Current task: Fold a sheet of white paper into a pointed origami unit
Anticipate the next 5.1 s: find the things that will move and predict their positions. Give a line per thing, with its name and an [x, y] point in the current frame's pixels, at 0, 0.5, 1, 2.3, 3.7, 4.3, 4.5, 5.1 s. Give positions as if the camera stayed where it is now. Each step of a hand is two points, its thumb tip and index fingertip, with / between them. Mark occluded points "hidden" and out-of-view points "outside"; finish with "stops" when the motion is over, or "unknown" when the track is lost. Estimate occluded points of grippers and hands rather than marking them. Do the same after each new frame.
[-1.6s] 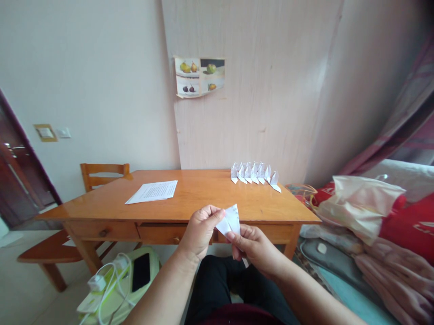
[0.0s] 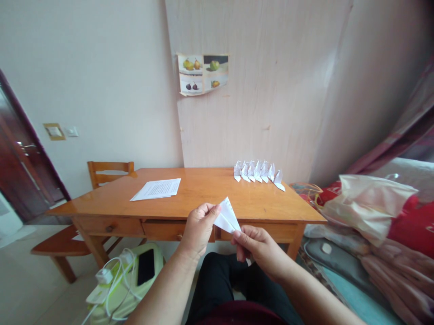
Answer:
folded white paper: [227, 218] [228, 218] [231, 219] [240, 211] [241, 213] [240, 214] stops
left hand: [222, 206]/[221, 214] [221, 207]/[221, 215] [226, 209]/[225, 218] [223, 209]/[234, 228] [237, 220]/[241, 224] [236, 224]/[238, 225] [236, 227]/[239, 226] [237, 230]/[240, 223]
right hand: [236, 231]/[233, 246] [240, 229]/[235, 245] [235, 230]/[236, 243] [245, 224]/[242, 229] [248, 219]/[248, 232] [250, 219]/[246, 228] stops

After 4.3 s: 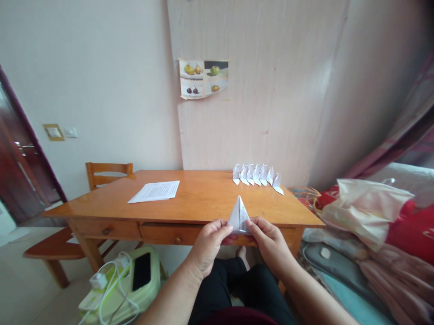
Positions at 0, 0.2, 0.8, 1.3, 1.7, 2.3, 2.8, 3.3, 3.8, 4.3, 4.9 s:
folded white paper: [239, 218] [239, 219] [240, 220] [241, 221] [240, 222] [239, 219] [230, 213] [223, 216] [227, 215] [224, 204] [222, 200]
left hand: [234, 227]/[237, 229] [234, 230]/[238, 229] [236, 234]/[239, 227] [235, 234]/[239, 225] [238, 236]/[241, 224] [239, 234]/[241, 219] [225, 219]/[229, 217] [222, 223]/[221, 227] [227, 222]/[226, 227] [212, 217]/[213, 218] [198, 207]/[198, 212]
right hand: [248, 222]/[245, 232] [248, 222]/[245, 232] [249, 221]/[245, 230] [249, 221]/[246, 230] [249, 221]/[245, 228] [247, 220]/[244, 228] [238, 219]/[234, 229] [229, 228]/[227, 229] [233, 222]/[232, 229] [227, 207]/[229, 212] [232, 197]/[233, 199]

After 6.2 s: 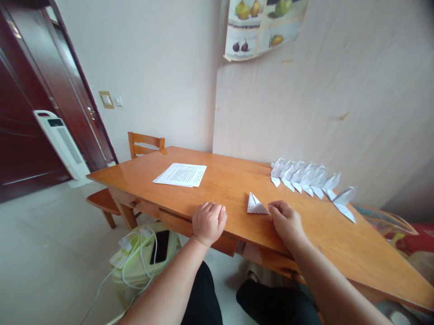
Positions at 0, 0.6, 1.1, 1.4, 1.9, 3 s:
folded white paper: [256, 205] [253, 204] [257, 199] [259, 199] [252, 201] [226, 202]
left hand: [223, 209]/[221, 216] [223, 209]/[221, 215] [222, 209]/[221, 214] [222, 209]/[221, 214] [221, 209]/[221, 213] [207, 210]/[208, 214]
right hand: [270, 207]/[269, 209] [266, 211]/[263, 205] [266, 214]/[262, 213] [266, 213]/[262, 213] [261, 215]/[257, 215] [221, 214]/[217, 214]

